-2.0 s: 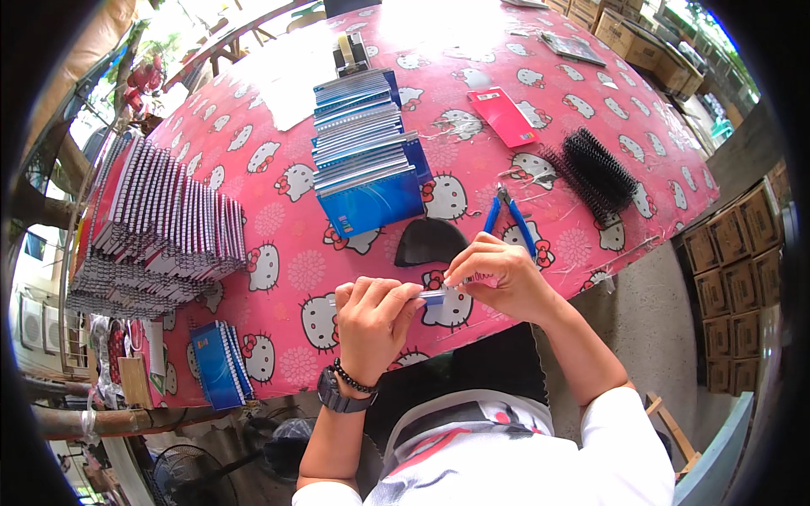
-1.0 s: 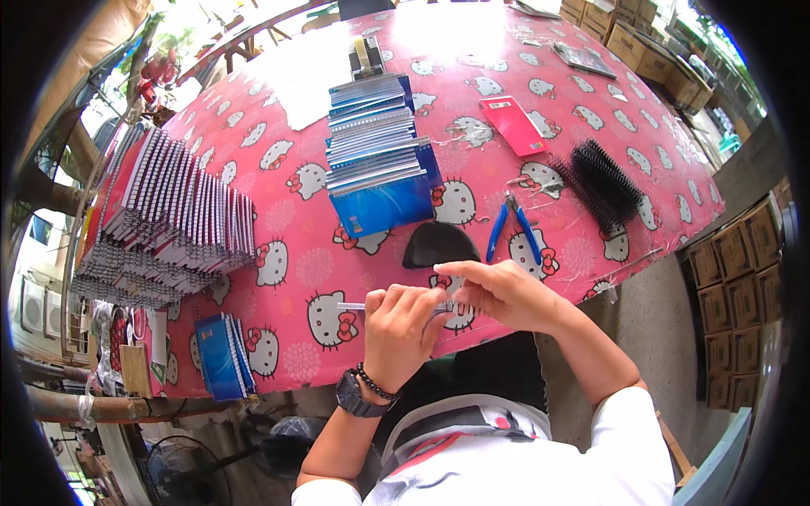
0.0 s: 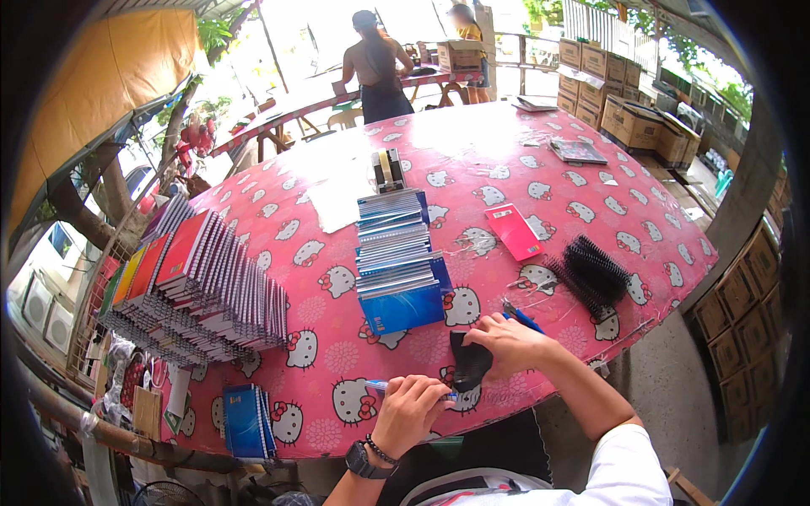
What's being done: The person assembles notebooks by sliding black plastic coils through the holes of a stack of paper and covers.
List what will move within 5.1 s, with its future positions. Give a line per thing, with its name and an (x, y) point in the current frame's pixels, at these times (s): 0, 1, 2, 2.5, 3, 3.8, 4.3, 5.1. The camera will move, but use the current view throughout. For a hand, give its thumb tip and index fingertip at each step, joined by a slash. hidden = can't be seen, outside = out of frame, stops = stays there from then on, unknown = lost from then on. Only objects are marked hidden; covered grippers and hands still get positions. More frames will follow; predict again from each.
black curved rubber pad: (470, 362) (441, 383) (413, 374) (429, 344) stops
blue notebook: (408, 390) (405, 394) (422, 393) (430, 373) (419, 381) (339, 399) (243, 417) (243, 417)
blue notebook: (402, 310) (402, 310) (402, 310) (402, 310) (402, 310) (402, 310) (404, 303) (428, 389)
black plastic coil: (494, 396) (468, 399) (438, 394) (427, 366) (432, 375) (330, 384) (259, 415) (259, 415)
left hand: (451, 405)/(448, 390) (433, 403)/(407, 371) (416, 392)/(392, 376) (425, 375)/(416, 362) (421, 382)/(411, 376) (291, 402)/(286, 397) (238, 415)/(208, 410) (434, 394)/(452, 375)
right hand: (487, 386)/(465, 342) (446, 403)/(436, 379) (423, 376)/(408, 370) (416, 379)/(412, 356) (413, 389)/(425, 370) (393, 395)/(389, 332) (432, 289)/(428, 270) (559, 270)/(564, 260)

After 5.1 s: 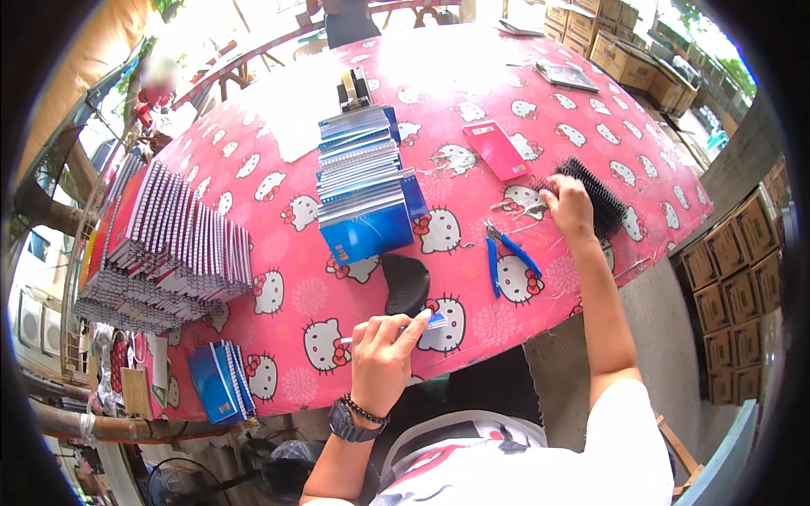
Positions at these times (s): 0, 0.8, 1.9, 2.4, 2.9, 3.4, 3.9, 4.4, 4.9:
black curved rubber pad: (405, 283) (405, 283) (401, 284) (447, 303) (438, 290) (427, 295) (425, 262) (416, 277) (431, 250)
blue notebook: (402, 330) (395, 324) (385, 331) (393, 325) (393, 328) (380, 326) (399, 301) (409, 320) (413, 307)
black plastic coil: (552, 192) (470, 294) (469, 323) (467, 324) (469, 329) (451, 329) (453, 294) (416, 322) (444, 305)
left hand: (410, 336)/(427, 313) (413, 324)/(414, 310) (440, 335)/(433, 321) (420, 331)/(406, 326) (420, 329)/(394, 298) (405, 331)/(324, 301) (389, 303)/(368, 290) (398, 315)/(378, 304) (399, 310)/(384, 298)
right hand: (543, 195)/(549, 184) (461, 302)/(449, 289) (417, 309)/(388, 278) (461, 309)/(444, 302) (440, 305)/(438, 284) (431, 299)/(424, 290) (433, 257)/(425, 259) (417, 258)/(414, 259) (437, 283)/(420, 263)

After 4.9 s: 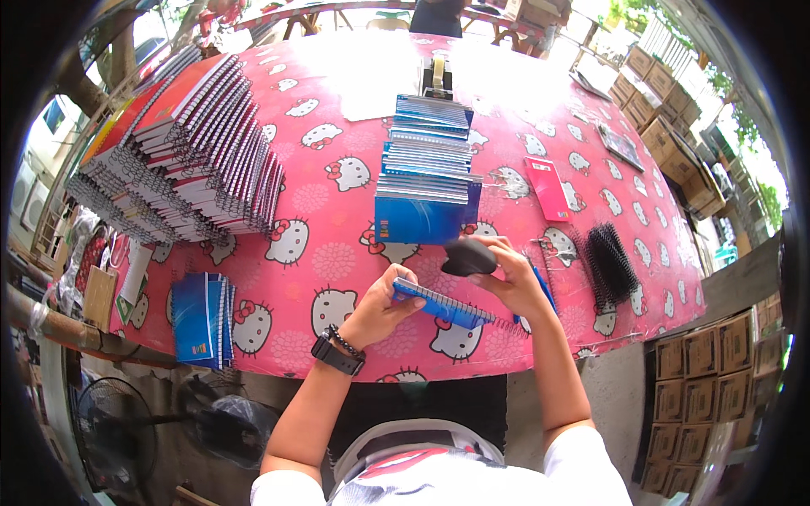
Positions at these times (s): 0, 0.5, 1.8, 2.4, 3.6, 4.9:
black curved rubber pad: (468, 257) (461, 272) (483, 256) stops
blue notebook: (440, 305) (447, 307) (426, 316) (242, 335) (203, 321) (203, 321)
blue notebook: (418, 220) (418, 220) (418, 220) (418, 220) (414, 274) (409, 291)
black plastic coil: (468, 312) (465, 309) (424, 305) (252, 327) (224, 321) (224, 321)
black plastic coil: (548, 266) (548, 266) (548, 266) (548, 266) (547, 254) (486, 307)
left hand: (424, 303)/(413, 286) (423, 303)/(417, 290) (421, 314)/(415, 300) (195, 288)/(208, 290) (424, 274)/(432, 266) (462, 310)/(458, 298)
right hand: (470, 290)/(464, 265) (466, 282)/(457, 268) (424, 322)/(434, 299) (424, 312)/(435, 248) (551, 277)/(551, 250) (489, 253)/(517, 224)

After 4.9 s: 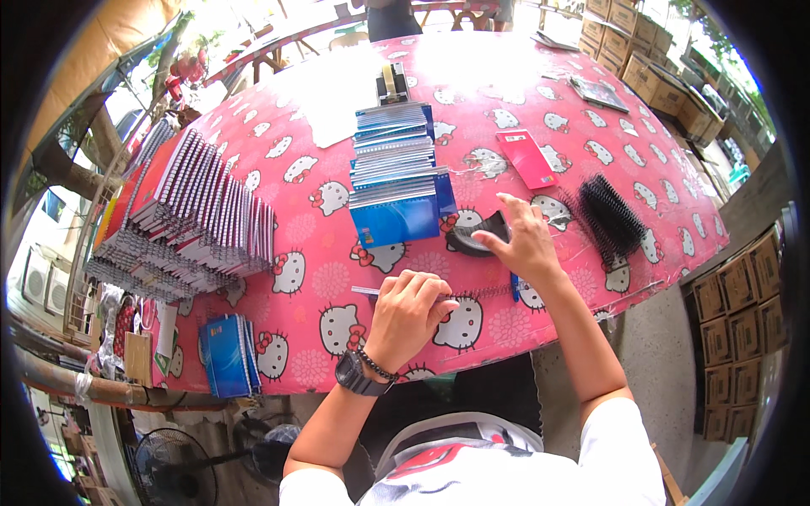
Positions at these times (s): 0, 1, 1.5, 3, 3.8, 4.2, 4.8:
black curved rubber pad: (478, 235) (462, 274) (451, 270) (411, 267) (491, 243) stops
blue notebook: (399, 295) (406, 301) (400, 296) (418, 298) (411, 299) (414, 313) (270, 343)
black plastic coil: (481, 293) (491, 318) (443, 304) (424, 293) (426, 295) (427, 311) (268, 324)
left hand: (452, 302)/(445, 292) (434, 309)/(416, 287) (408, 290)/(358, 249) (408, 296)/(388, 278) (410, 303)/(398, 291) (404, 316)/(395, 308) (206, 341)/(207, 330)
right hand: (472, 239)/(496, 204) (463, 291)/(449, 277) (445, 285)/(437, 275) (406, 284)/(397, 269) (406, 316)/(407, 282) (398, 327)/(407, 303) (443, 286)/(456, 224)

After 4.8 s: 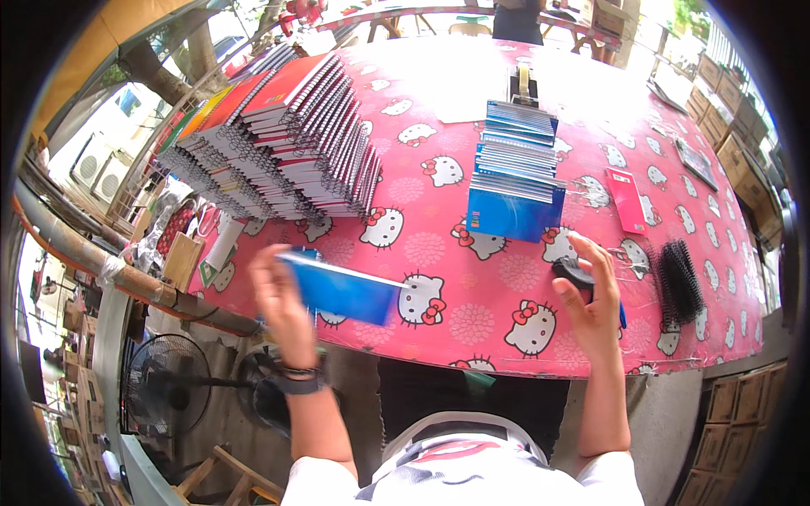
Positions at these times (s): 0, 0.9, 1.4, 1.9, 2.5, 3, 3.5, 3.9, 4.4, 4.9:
black curved rubber pad: (572, 275) (572, 275) (572, 275) (572, 275) (572, 275) (572, 275) (572, 275) (572, 275) (574, 265) (551, 311)
blue notebook: (344, 290) (280, 278) stops
blue notebook: (509, 216) (505, 215) (496, 212) (494, 207) (492, 275) (481, 286) (479, 289) (477, 289) (479, 294) (485, 298)
black plastic coil: (348, 271) (299, 277) stops
black plastic coil: hidden hidden (658, 267) (654, 264) (562, 295) (532, 297) (545, 309) (539, 316) (561, 331) (555, 339)
left hand: (279, 266)/(282, 256) (513, 207)/(518, 192) (498, 207)/(498, 198) (490, 203)/(496, 184) (506, 290)/(510, 282) (510, 300)/(511, 289) (509, 307)/(510, 298) (506, 308)/(511, 296) (518, 319)/(519, 306) (496, 313)/(488, 297)
right hand: (542, 288)/(569, 237) (631, 270)/(639, 259) (655, 271)/(661, 269) (654, 268)/(658, 259) (553, 298)/(554, 284) (531, 281)/(534, 254) (538, 311)/(535, 299) (534, 317)/(528, 300) (562, 274)/(592, 244) (558, 325)/(539, 293)

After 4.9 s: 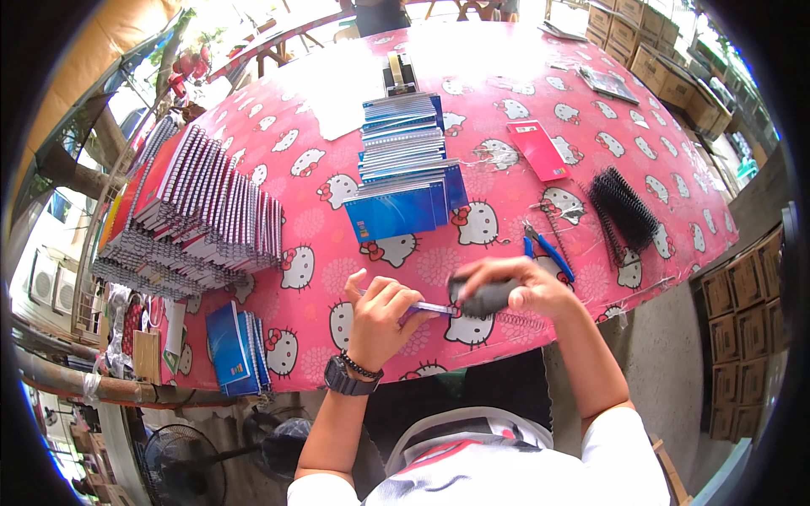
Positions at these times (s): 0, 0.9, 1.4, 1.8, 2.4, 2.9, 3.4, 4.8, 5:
black curved rubber pad: (483, 296) (448, 268) (431, 281) (447, 251) (472, 251) stops
blue notebook: (411, 305) (421, 301) (423, 304) (425, 302) (446, 303) (422, 318) (395, 339) (222, 350) (222, 350)
black plastic coil: (501, 320) (478, 308) (464, 307) (428, 296) (460, 293) (421, 307) (397, 314) (238, 346) (238, 346)
black plastic coil: (554, 231) (554, 231) (554, 231) (554, 231) (554, 231) (554, 231) (554, 231) (552, 222) (539, 223)
left hand: (432, 314)/(417, 301) (418, 305)/(390, 276) (420, 305)/(392, 283) (422, 302)/(396, 280) (447, 298)/(432, 287) (441, 306)/(415, 295) (403, 314)/(393, 307) (401, 197)/(397, 183) (391, 207)/(387, 196)
right hand: (491, 311)/(467, 282) (447, 278)/(444, 264) (430, 278)/(422, 271) (441, 268)/(452, 232) (436, 308)/(445, 283) (435, 308)/(427, 294) (405, 317)/(408, 301) (557, 224)/(557, 205) (538, 226)/(544, 205)

